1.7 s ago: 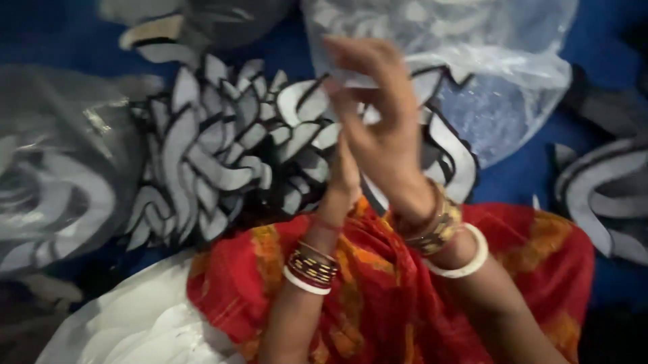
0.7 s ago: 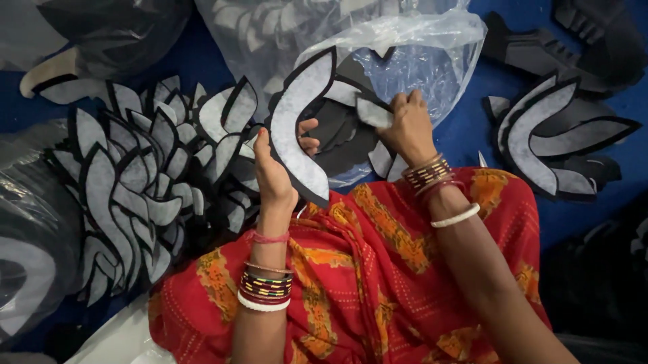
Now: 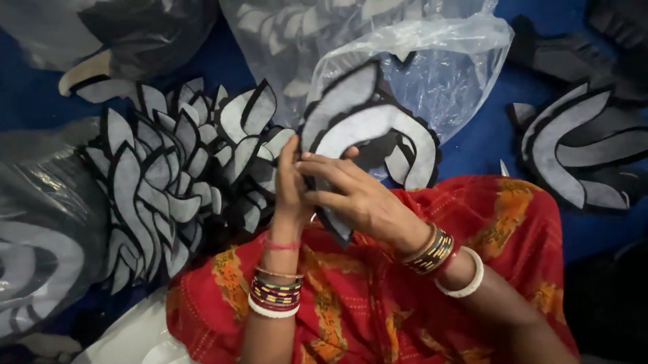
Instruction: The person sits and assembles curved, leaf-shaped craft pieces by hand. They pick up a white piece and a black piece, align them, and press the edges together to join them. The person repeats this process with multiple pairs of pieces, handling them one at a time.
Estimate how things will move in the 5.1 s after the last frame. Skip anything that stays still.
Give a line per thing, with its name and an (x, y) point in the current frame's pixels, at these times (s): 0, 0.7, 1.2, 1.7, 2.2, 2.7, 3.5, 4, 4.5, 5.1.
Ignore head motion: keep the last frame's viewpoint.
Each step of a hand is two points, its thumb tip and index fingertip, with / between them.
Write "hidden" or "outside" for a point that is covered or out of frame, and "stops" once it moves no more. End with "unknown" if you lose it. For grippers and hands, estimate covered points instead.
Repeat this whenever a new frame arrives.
curved grey and black fabric piece: (319, 119) (310, 143) (319, 146) (323, 138) (328, 143) (330, 144) (332, 148) (280, 142) (266, 152) (259, 155)
curved grey and black fabric piece: (346, 131) (325, 173) (338, 133) (319, 144) (321, 145) (329, 145) (343, 143) (287, 138) (260, 149) (260, 145)
left hand: (295, 145)/(324, 145) (306, 159)/(298, 141) (292, 144)/(316, 137) (307, 146)/(333, 132) (314, 150)/(337, 137) (317, 161)/(329, 143) (322, 172)/(324, 152) (268, 143)/(301, 140) (249, 145)/(283, 142) (239, 147)/(275, 141)
right hand: (330, 207)/(312, 196) (353, 154)/(333, 156) (405, 113)/(399, 117) (354, 133)/(361, 138) (356, 132)/(364, 131) (356, 133)/(362, 134) (348, 141)/(360, 138) (326, 171)/(332, 165) (320, 180)/(320, 191) (315, 230)/(312, 176)

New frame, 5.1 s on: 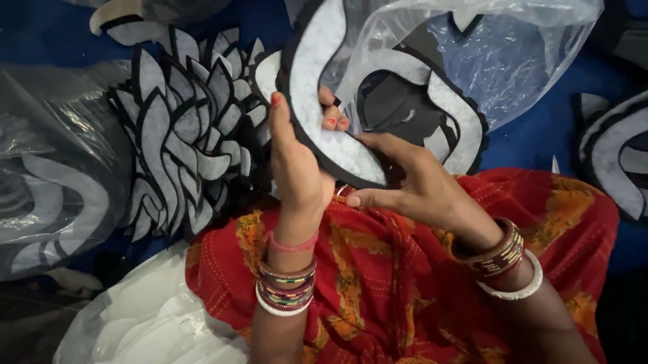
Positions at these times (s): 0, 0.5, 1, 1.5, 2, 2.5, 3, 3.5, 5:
curved grey and black fabric piece: (296, 109) (281, 105) (253, 100) (249, 97) (246, 96) (360, 113) (371, 129) (387, 147) (355, 97)
curved grey and black fabric piece: (306, 106) (292, 102) (265, 98) (260, 95) (259, 94) (370, 118) (382, 134) (399, 144) hidden
left hand: (273, 97)/(316, 94) (257, 101)/(298, 87) (244, 104)/(273, 85) (238, 103)/(269, 84) (234, 106)/(270, 85) (327, 118)/(378, 118) (338, 134)/(396, 142) (366, 141)/(407, 116) (335, 90)/(385, 95)
right hand: (351, 206)/(354, 141) (344, 204)/(351, 135) (350, 187)/(350, 170) (345, 184)/(350, 168) (345, 182)/(348, 167) (449, 102)/(438, 88) (455, 104)/(472, 52) (471, 90)/(495, 43) (457, 80)/(468, 65)

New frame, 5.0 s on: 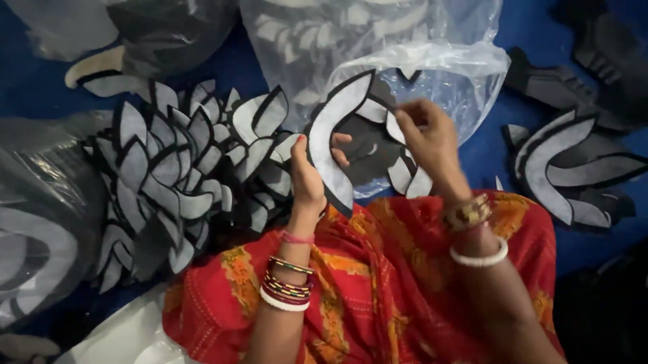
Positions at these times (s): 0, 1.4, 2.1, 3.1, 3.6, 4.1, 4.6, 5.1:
curved grey and black fabric piece: (320, 142) (320, 137) (331, 138) (324, 138) (265, 138) (261, 136) (260, 138) (269, 140)
curved grey and black fabric piece: (399, 129) (330, 137) (341, 137) (335, 137) (274, 136) (269, 135) (269, 136) (277, 138)
left hand: (303, 137)/(343, 140) (306, 143)/(350, 132) (317, 146)/(353, 131) (312, 150)/(349, 143) (253, 149)/(278, 130) (252, 149)/(274, 130) (251, 150)/(276, 133) (259, 150)/(284, 130)
right hand: (395, 126)/(402, 116) (342, 175)/(355, 162) (353, 163)/(357, 154) (345, 168)/(357, 164) (326, 197)/(335, 167) (333, 187)/(336, 184) (336, 182)/(336, 186) (337, 189)/(341, 194)

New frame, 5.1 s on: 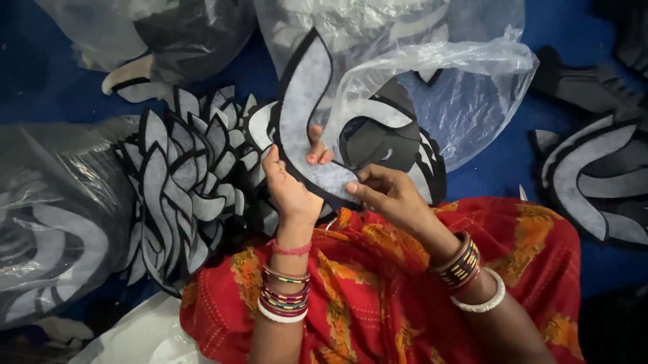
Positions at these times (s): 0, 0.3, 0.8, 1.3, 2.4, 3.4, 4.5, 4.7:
curved grey and black fabric piece: (285, 133) (340, 153) (351, 163) (354, 158) (334, 141) (352, 174) stops
curved grey and black fabric piece: (294, 131) (352, 155) (364, 165) (364, 161) (168, 205) stops
curved grey and black fabric piece: (360, 107) (360, 107) (360, 107) (360, 107) (360, 107) (373, 160) (366, 165) (364, 162)
left hand: (274, 144)/(300, 123) (318, 157)/(343, 151) (338, 156)/(385, 160) (340, 150)/(385, 152) (315, 143)/(353, 135) (346, 156)/(392, 169) (343, 156)/(391, 161) (341, 155)/(387, 166)
right hand: (354, 185)/(358, 190) (397, 149)/(391, 145) (429, 122)/(423, 119) (434, 112)/(435, 99) (399, 107)/(410, 97) (435, 123)/(436, 109) (423, 129)/(424, 115) (416, 125)/(418, 108)

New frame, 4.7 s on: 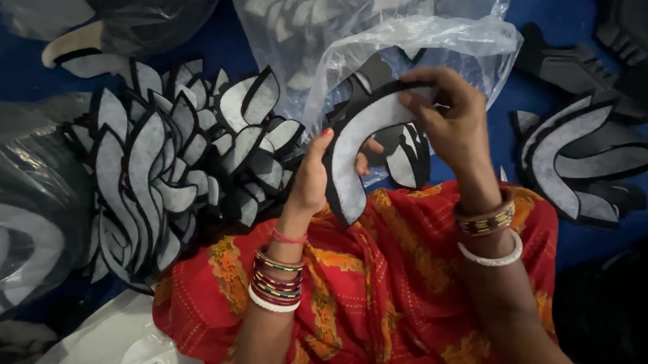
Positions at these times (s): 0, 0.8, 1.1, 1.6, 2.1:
curved grey and black fabric piece: (336, 147) (235, 120) (234, 121) (314, 138) (308, 138)
curved grey and black fabric piece: (353, 134) (241, 124) (240, 125) (332, 136) (321, 136)
left hand: (326, 129)/(372, 142) (222, 128)/(243, 109) (222, 131)/(242, 121) (288, 137)/(334, 147) (290, 142)/(334, 135)
right hand: (403, 99)/(405, 81) (318, 181)/(315, 174) (318, 173)/(315, 176) (377, 118)/(377, 124) (367, 106)/(392, 64)

